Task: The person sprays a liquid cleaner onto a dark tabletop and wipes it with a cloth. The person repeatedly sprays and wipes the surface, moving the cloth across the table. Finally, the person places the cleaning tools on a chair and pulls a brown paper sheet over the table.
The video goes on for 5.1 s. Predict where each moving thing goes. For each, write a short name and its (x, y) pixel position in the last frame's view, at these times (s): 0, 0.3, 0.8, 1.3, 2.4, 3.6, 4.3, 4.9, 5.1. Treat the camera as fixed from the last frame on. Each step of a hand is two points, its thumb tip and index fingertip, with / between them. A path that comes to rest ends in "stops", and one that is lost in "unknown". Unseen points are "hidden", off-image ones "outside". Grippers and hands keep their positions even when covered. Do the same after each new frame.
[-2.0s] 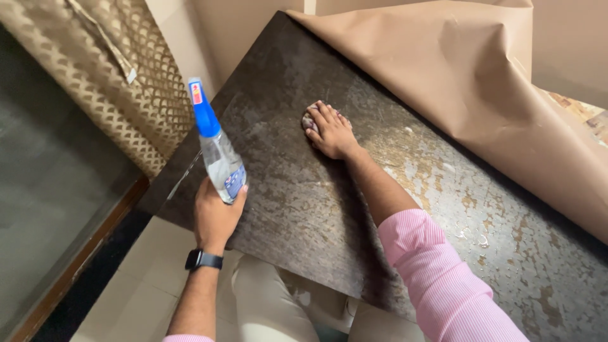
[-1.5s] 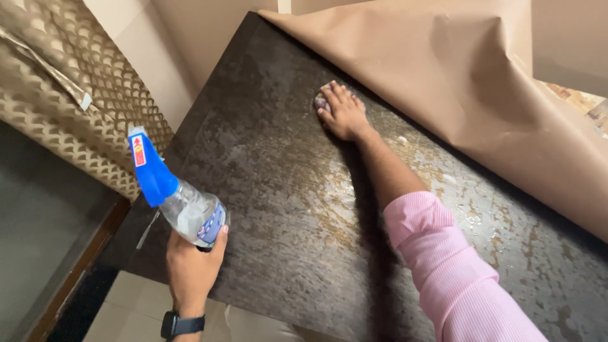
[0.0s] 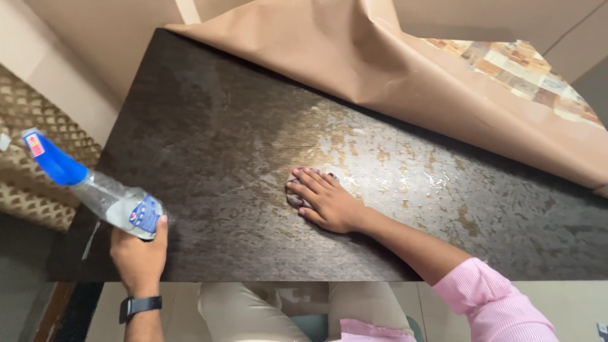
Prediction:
clear spray bottle with blue nozzle: (106, 197) (109, 199) (107, 203) (114, 217) hidden (301, 211) (416, 202) (348, 199) (328, 205)
crumpled purple patterned cloth: (306, 188) (313, 188) (329, 131) (353, 126) (410, 212) (410, 201) (480, 223) (463, 213) (453, 214)
left hand: (164, 219)/(139, 212) (167, 219)/(141, 214) (166, 218)/(142, 216) (165, 227)/(142, 214) (228, 211)/(207, 196) (317, 214)/(299, 191) (433, 218)/(411, 190) (372, 209)/(348, 187) (344, 214)/(324, 197)
right hand: (303, 211)/(291, 183) (312, 208)/(299, 180) (324, 145)/(320, 121) (348, 141)/(347, 117) (404, 237)/(403, 197) (404, 224)/(401, 188) (489, 248)/(471, 215) (465, 233)/(450, 200) (454, 229)/(443, 199)

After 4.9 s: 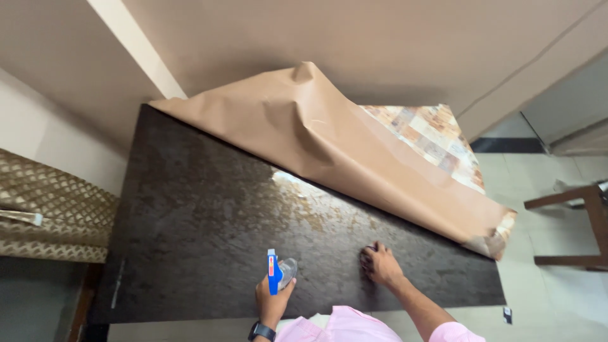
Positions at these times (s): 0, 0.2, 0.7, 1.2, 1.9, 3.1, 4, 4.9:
clear spray bottle with blue nozzle: (280, 273) (273, 273) (286, 272) (310, 337) outside outside outside outside
crumpled purple patterned cloth: (370, 258) (365, 260) (363, 255) (359, 251) (341, 275) outside outside outside
left hand: (294, 279)/(282, 263) (280, 279)/(269, 266) (297, 277)/(284, 268) (334, 335)/(314, 335) outside outside outside outside
right hand: (369, 272)/(363, 248) (362, 270)/(358, 248) (367, 269)/(361, 243) (381, 269)/(361, 258) (381, 313)/(358, 297) outside outside outside

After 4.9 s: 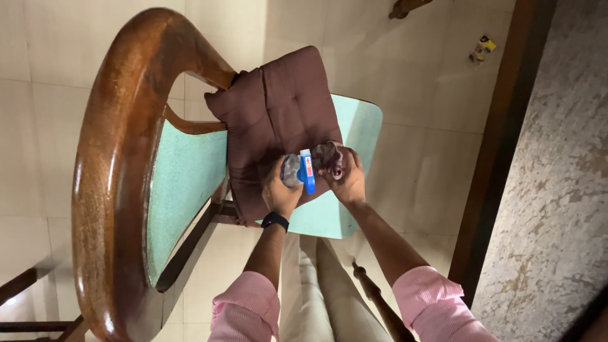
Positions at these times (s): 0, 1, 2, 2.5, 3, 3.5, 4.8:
clear spray bottle with blue nozzle: (297, 171) (293, 160) (276, 205) stops
crumpled purple patterned cloth: (328, 160) (327, 155) (314, 193) stops
brown-backed patterned table cover sheet: outside outside outside outside outside outside (602, 320)
left hand: (300, 180)/(284, 156) (308, 162)/(294, 146) (291, 234)/(254, 210) outside outside outside outside
right hand: (321, 173)/(340, 147) (326, 174)/(347, 148) (343, 220)/(377, 186) outside outside outside outside

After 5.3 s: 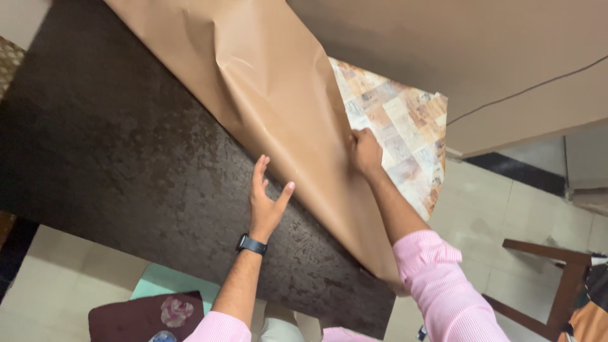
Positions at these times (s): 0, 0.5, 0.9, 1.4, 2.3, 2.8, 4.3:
brown-backed patterned table cover sheet: (309, 109) (313, 99) (317, 114) (288, 129) (271, 157) (289, 172) (271, 165)
left hand: (292, 185)/(262, 156) (317, 133)/(284, 97) (335, 93)/(304, 40) (227, 131)/(192, 93) (146, 262)/(104, 244) (166, 271)/(149, 259) (255, 182)/(258, 167)
right hand: (351, 139)/(350, 136) (368, 146)/(364, 133) (364, 178)/(357, 166) (314, 229)/(299, 214) (243, 266)/(246, 226) (246, 253)/(256, 213) (255, 233)/(274, 199)

